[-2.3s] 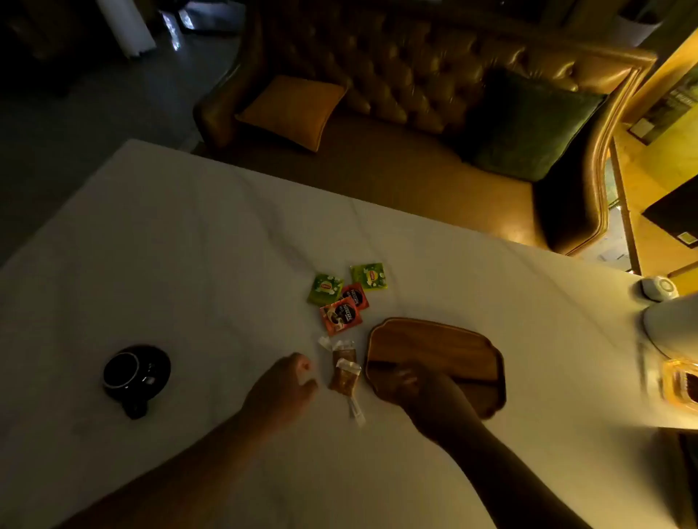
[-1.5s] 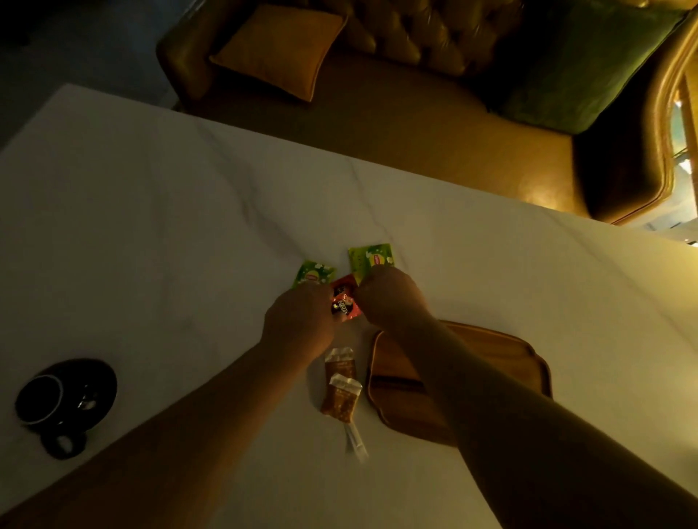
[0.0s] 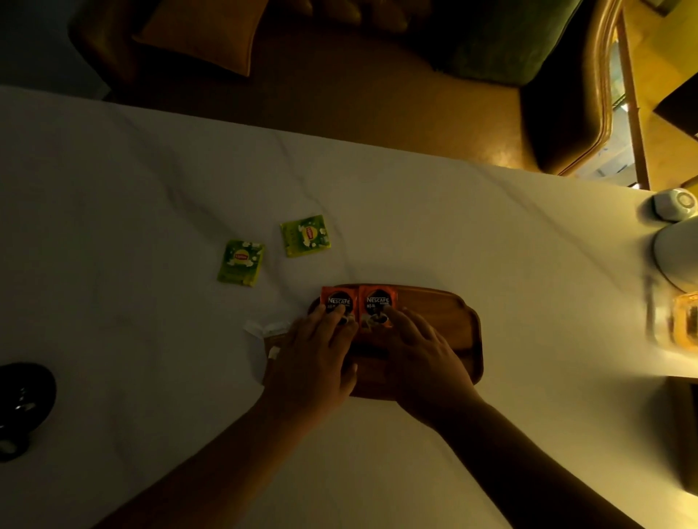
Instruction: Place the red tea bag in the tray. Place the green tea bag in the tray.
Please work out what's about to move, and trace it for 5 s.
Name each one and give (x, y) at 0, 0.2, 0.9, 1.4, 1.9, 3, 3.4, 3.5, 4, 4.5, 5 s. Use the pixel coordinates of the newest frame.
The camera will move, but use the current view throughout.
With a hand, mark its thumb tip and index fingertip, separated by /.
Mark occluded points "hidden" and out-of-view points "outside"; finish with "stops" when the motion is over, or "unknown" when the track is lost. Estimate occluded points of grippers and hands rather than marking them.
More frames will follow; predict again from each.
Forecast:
green Lipton tea bag: (241, 262) (241, 262) (240, 258) (240, 257) (213, 287) (347, 361) (345, 368) (345, 364) (337, 354) stops
green Lipton tea bag: (305, 236) (305, 236) (305, 236) (295, 239) (256, 255) (398, 361) (382, 365) (382, 365) (389, 363) (379, 363) (376, 367)
left hand: (350, 366)/(346, 325) (353, 363)/(349, 321) (251, 271)/(220, 265) (242, 262)/(223, 260) (217, 287)/(216, 298) (340, 359)/(332, 362) (347, 374)/(329, 358) (358, 399)/(349, 367) (355, 406)/(344, 361) (352, 410)/(343, 362) (328, 401)/(321, 364)
right hand: (376, 376)/(369, 322) (375, 378)/(371, 321) (312, 240)/(337, 227) (306, 243)/(324, 230) (248, 249)/(299, 226) (406, 363)/(404, 358) (398, 368)/(404, 339) (391, 388)/(389, 349) (389, 410)/(381, 367) (382, 412)/(372, 370) (365, 398)/(360, 359)

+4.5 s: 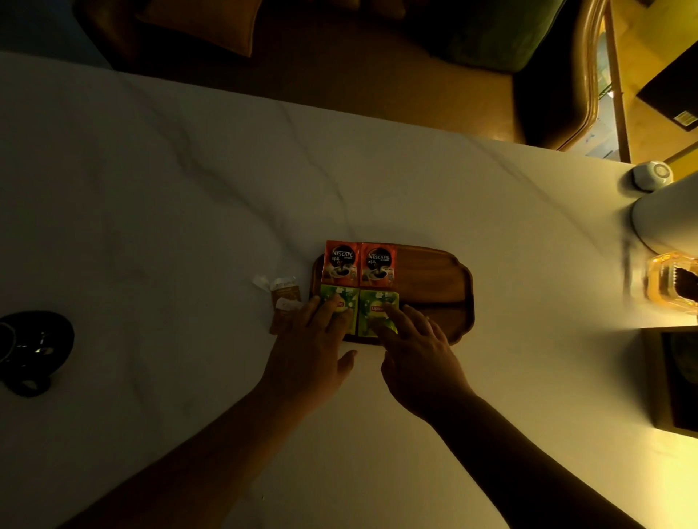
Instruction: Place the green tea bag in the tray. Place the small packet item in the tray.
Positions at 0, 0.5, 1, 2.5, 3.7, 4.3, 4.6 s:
small clear packet of brown sugar: (285, 316) (285, 316) (283, 315) (244, 298) (403, 292) (406, 298) (410, 303)
small clear packet of brown sugar: (286, 290) (286, 290) (283, 290) (288, 293) (424, 294) (431, 300) (432, 307)
left hand: (354, 352)/(344, 311) (332, 341)/(325, 310) (297, 318)/(265, 314) (246, 296)/(246, 301) (399, 276)/(387, 276) (403, 284)/(397, 288) (405, 288)/(401, 294)
right hand: (381, 355)/(371, 318) (365, 339)/(361, 305) (289, 282)/(294, 271) (281, 290)/(289, 290) (422, 283)/(424, 280) (430, 285)/(431, 289) (432, 293)/(434, 297)

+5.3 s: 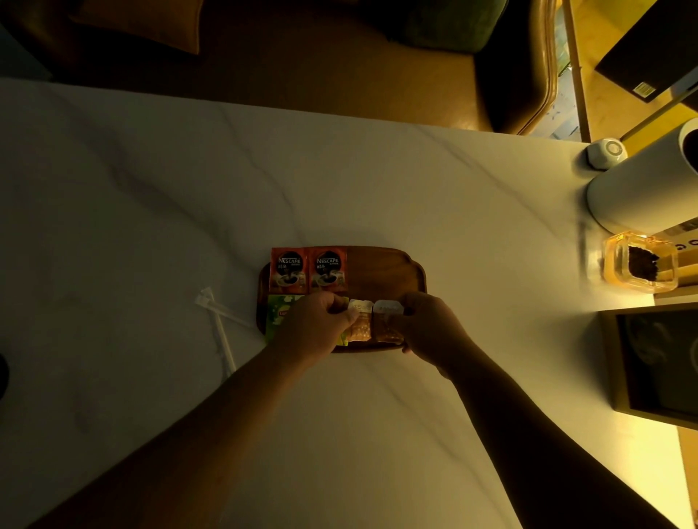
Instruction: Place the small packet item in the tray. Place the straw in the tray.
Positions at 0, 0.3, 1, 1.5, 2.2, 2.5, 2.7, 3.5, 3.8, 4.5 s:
small clear packet of brown sugar: (359, 321) (359, 321) (358, 316) (364, 309) (366, 324) (366, 322) (364, 321) (358, 318) (372, 337) (372, 337)
small clear packet of brown sugar: (387, 321) (387, 321) (362, 267) stops
white wrapped straw: (221, 333) (221, 333) (221, 333) (221, 333) (221, 333) (221, 333) (221, 333) (221, 333) (221, 333) (152, 333)
white wrapped straw: (232, 315) (232, 315) (232, 315) (232, 315) (232, 315) (232, 315) (232, 315) (232, 315) (232, 315) (181, 337)
left hand: (355, 306)/(351, 309) (355, 306)/(350, 310) (354, 300)/(346, 303) (357, 294)/(356, 297) (338, 351)/(338, 331) (337, 357)/(336, 334) (335, 360)/(335, 334) (326, 355)/(323, 332) (243, 358)/(225, 343) (148, 362)/(139, 368)
right hand: (387, 312)/(389, 311) (387, 312)/(388, 312) (356, 258)/(363, 257) (382, 290)/(381, 296) (379, 320)/(381, 302) (370, 355)/(364, 325) (364, 353)/(359, 321) (347, 342)/(351, 318) (252, 332)/(251, 323) (202, 345)/(205, 343)

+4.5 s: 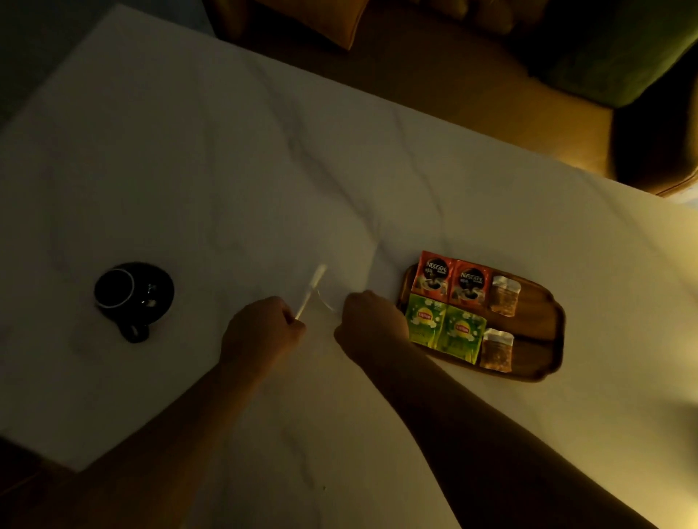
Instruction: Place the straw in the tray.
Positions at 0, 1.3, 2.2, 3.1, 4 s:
white wrapped straw: (306, 298) (534, 329) (531, 328) (457, 374) (457, 374)
white wrapped straw: (330, 309) (539, 332) (533, 329) (473, 387) (473, 387)
wooden tray: (481, 321) (481, 321) (481, 321) (512, 355) outside
left hand: (297, 322)/(288, 326) (545, 338)/(518, 328) (531, 355)/(523, 331) (469, 286)/(461, 289) outside
right hand: (345, 322)/(350, 321) (549, 330)/(551, 330) (527, 366)/(523, 334) (597, 418)/(590, 409) outside

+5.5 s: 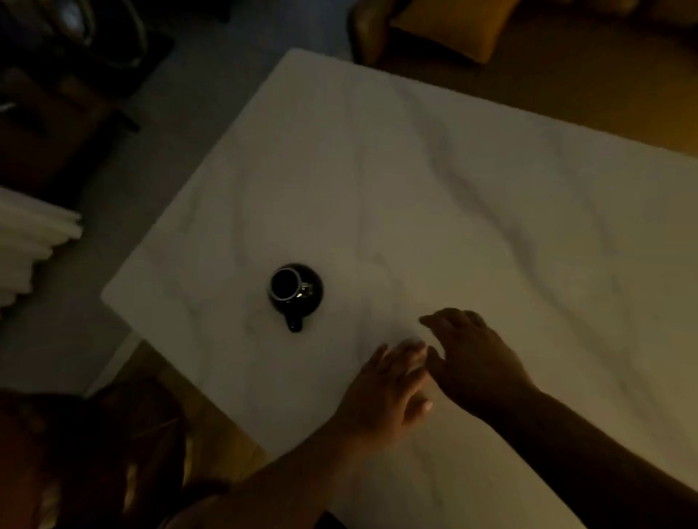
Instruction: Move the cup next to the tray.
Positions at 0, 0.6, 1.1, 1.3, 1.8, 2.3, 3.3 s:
black cup with white interior: (296, 290) (280, 287) (298, 267) (379, 286) outside outside outside
right hand: (413, 352)/(407, 318) (288, 327)/(288, 326) (292, 255)/(310, 269) (407, 292)/(399, 323) outside outside outside

